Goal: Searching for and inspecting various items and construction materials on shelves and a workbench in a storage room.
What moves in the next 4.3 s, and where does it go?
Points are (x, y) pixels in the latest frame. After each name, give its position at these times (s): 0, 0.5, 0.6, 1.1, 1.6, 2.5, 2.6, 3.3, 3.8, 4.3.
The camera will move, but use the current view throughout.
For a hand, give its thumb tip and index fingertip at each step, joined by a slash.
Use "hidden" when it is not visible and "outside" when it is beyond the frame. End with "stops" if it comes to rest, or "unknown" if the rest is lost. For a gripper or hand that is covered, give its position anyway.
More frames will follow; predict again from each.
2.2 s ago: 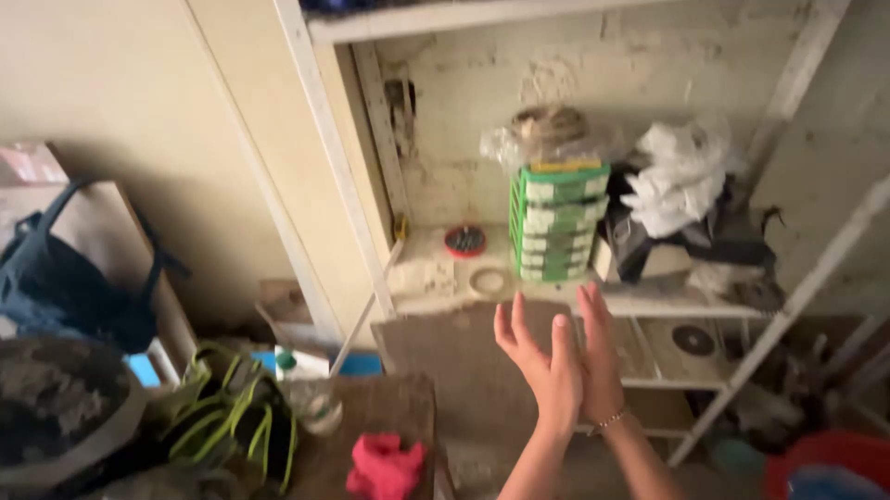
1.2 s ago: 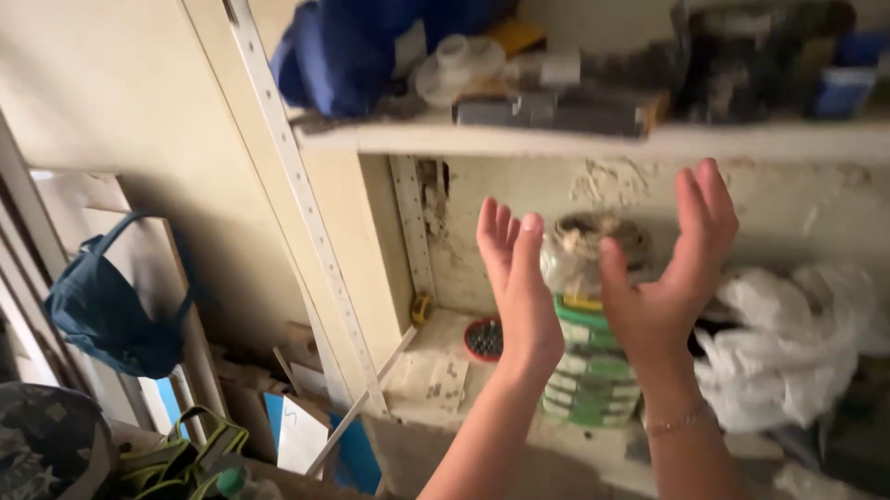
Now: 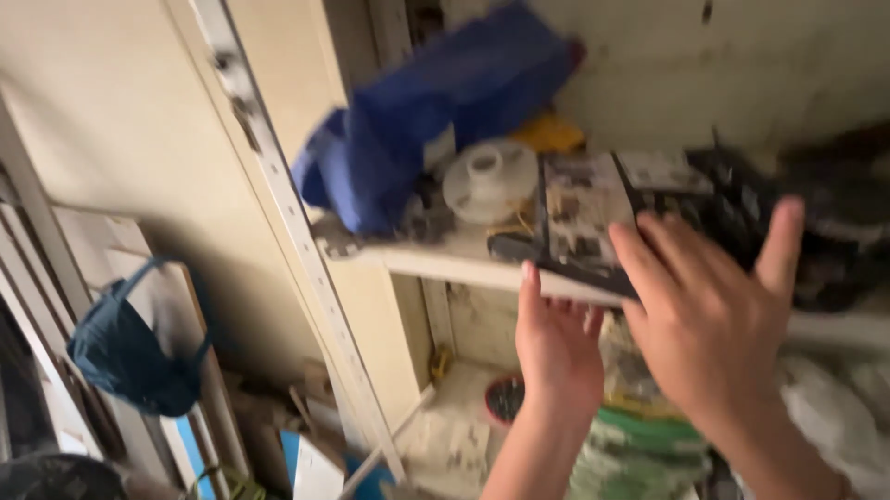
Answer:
flat black box with ONIX pouch: (612, 215) (602, 220) (603, 225) (586, 202) (607, 225) (600, 223) (598, 221) (594, 215) (617, 212) (641, 204)
left hand: (523, 272)/(560, 253) (527, 272)/(561, 261) (528, 276)/(561, 262) (533, 229)/(565, 223) (552, 249)/(578, 249) (557, 241)/(584, 244) (554, 242)/(582, 242) (544, 248)/(572, 245) (520, 272)/(554, 265) (525, 283)/(562, 255)
right hand: (642, 270)/(630, 234) (638, 285)/(623, 232) (632, 275)/(632, 246) (645, 242)/(647, 222) (626, 257)/(636, 231) (628, 262)/(625, 215) (622, 267)/(619, 214) (618, 257)/(620, 211) (630, 256)/(633, 214) (638, 248)/(636, 216)

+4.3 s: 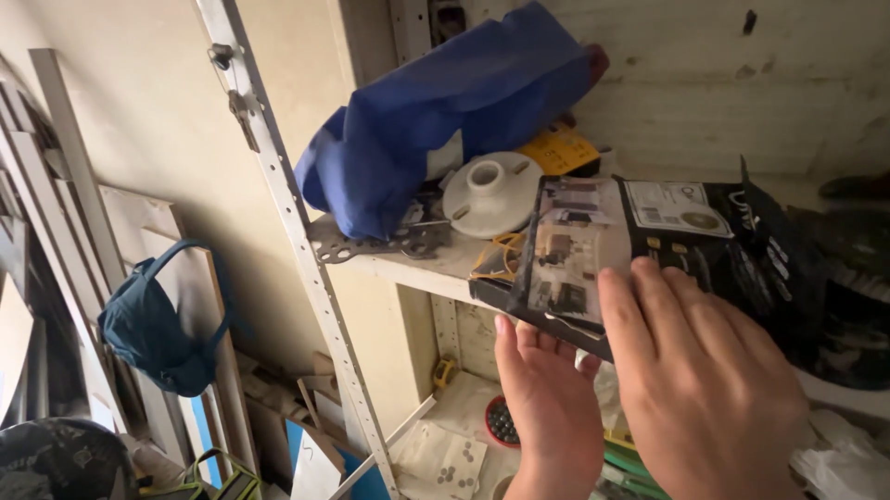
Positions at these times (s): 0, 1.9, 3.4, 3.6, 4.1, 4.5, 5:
flat black box with ONIX pouch: (633, 250) outside outside outside outside outside outside
left hand: (495, 327)/(546, 295) outside outside outside outside outside outside
right hand: (624, 307)/(624, 266) outside outside outside outside outside outside

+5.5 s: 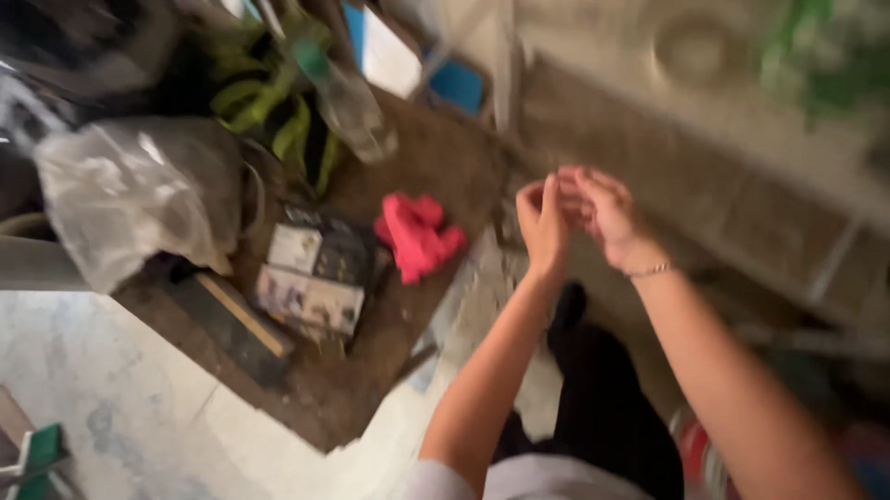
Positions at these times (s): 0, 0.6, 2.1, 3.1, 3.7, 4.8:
grey concrete brick: hidden (513, 266) (493, 261) (576, 251) (612, 226) (588, 220)
left hand: (547, 178)/(548, 180) (561, 253)/(562, 256) (506, 273)/(470, 267) (552, 243)/(584, 216) (595, 198)/(589, 166) (549, 170)/(556, 173)
right hand: (583, 169)/(562, 172) (578, 266)/(567, 262) (536, 267)/(561, 235) (591, 252)/(592, 212) (636, 227)/(642, 225) (620, 201)/(599, 203)

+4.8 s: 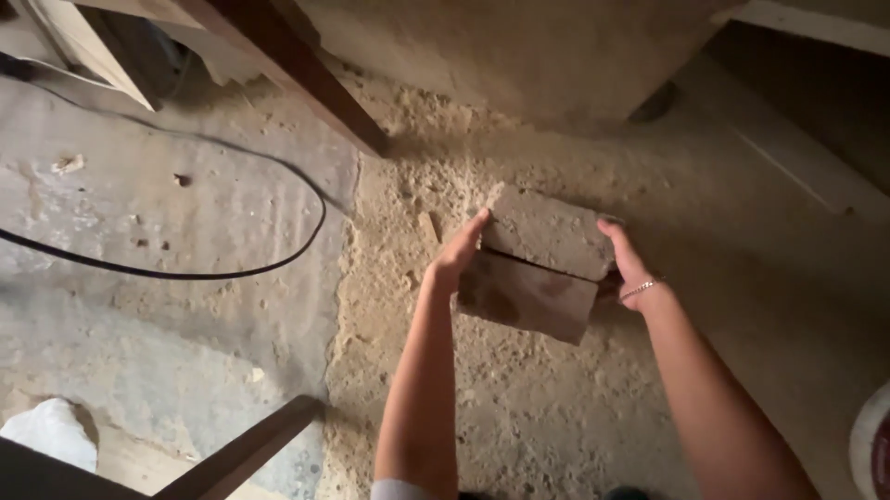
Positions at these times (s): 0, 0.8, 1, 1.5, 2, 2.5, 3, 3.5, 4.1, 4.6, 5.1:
grey concrete brick: (549, 233) (552, 261) (547, 262) (552, 295) (551, 305) (551, 324) (551, 324) (551, 324) hidden hidden hidden
reddish-brown brick: (526, 296) (530, 320) (524, 322) (530, 362) (535, 376) (536, 375) (545, 411) (545, 411) (545, 411) hidden hidden
left hand: (484, 208)/(502, 217) (487, 224)/(498, 234) (486, 225)/(491, 235) (488, 262)/(491, 260) (479, 288)/(483, 282) (461, 310)/(476, 318) (467, 328)/(450, 323) (530, 330)/(553, 302) (472, 332)/(550, 311) (496, 149)/(523, 127) unknown
right hand: (601, 218)/(579, 238) (602, 246)/(587, 266) (596, 254)/(587, 268) (600, 271)/(577, 291) (594, 292)/(575, 305) (620, 324)/(563, 335) (641, 336)/(617, 343) (552, 349)/(554, 331) (562, 317)/(590, 312) (600, 105)/(617, 69) unknown

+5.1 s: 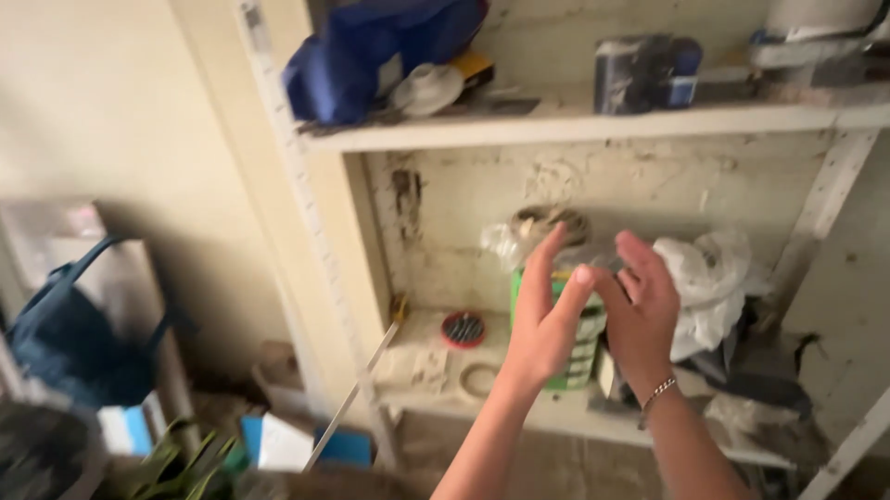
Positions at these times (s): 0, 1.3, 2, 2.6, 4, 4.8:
round black jar: (630, 74) (604, 53) (368, 339) outside (351, 336) hidden
blue fabric bag: (375, 49) (375, 49) (375, 49) (375, 49) (375, 49) (431, 27)
left hand: (587, 274)/(563, 227) (639, 104)/(550, 75) (403, 365)/(342, 347) outside (426, 223)/(394, 209) (412, 69)/(326, 44)
right hand: (599, 273)/(624, 240) (701, 87)/(723, 73) (395, 382)/(376, 321) outside/(381, 491) (426, 221)/(431, 188) outside

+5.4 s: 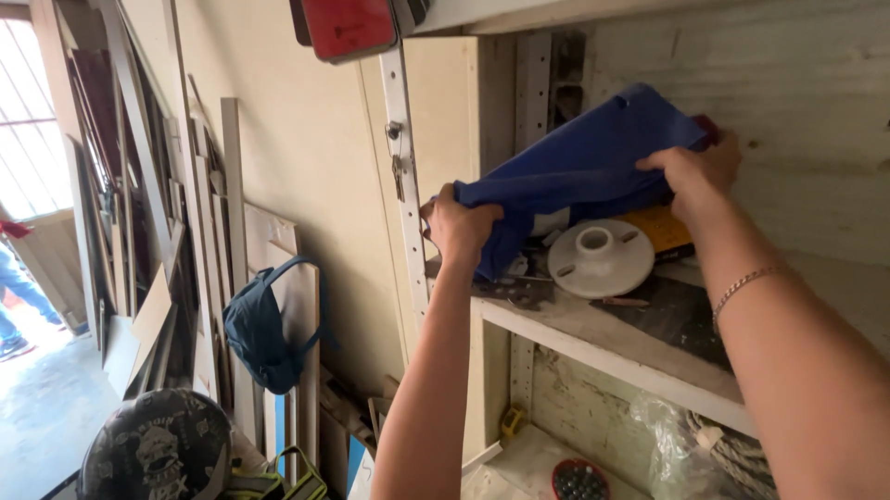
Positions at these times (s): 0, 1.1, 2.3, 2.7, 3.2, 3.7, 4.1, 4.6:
blue fabric bag: (577, 167) (580, 172) (548, 179) (555, 164) (579, 151) (562, 154) (505, 184) (384, 310)
left hand: (501, 213)/(458, 189) (495, 215)/(448, 200) (476, 218)/(457, 206) (472, 205)/(454, 196) (488, 180)/(475, 177) (468, 197)/(452, 200) (417, 257)/(394, 268) (281, 434)/(258, 443)
right hand: (637, 162)/(704, 138) (723, 177)/(734, 165) (641, 165)/(643, 153) (657, 156)/(655, 127) (670, 125)/(668, 107) (652, 117)/(657, 70) (623, 113)/(655, 68) (445, 226)/(447, 206)

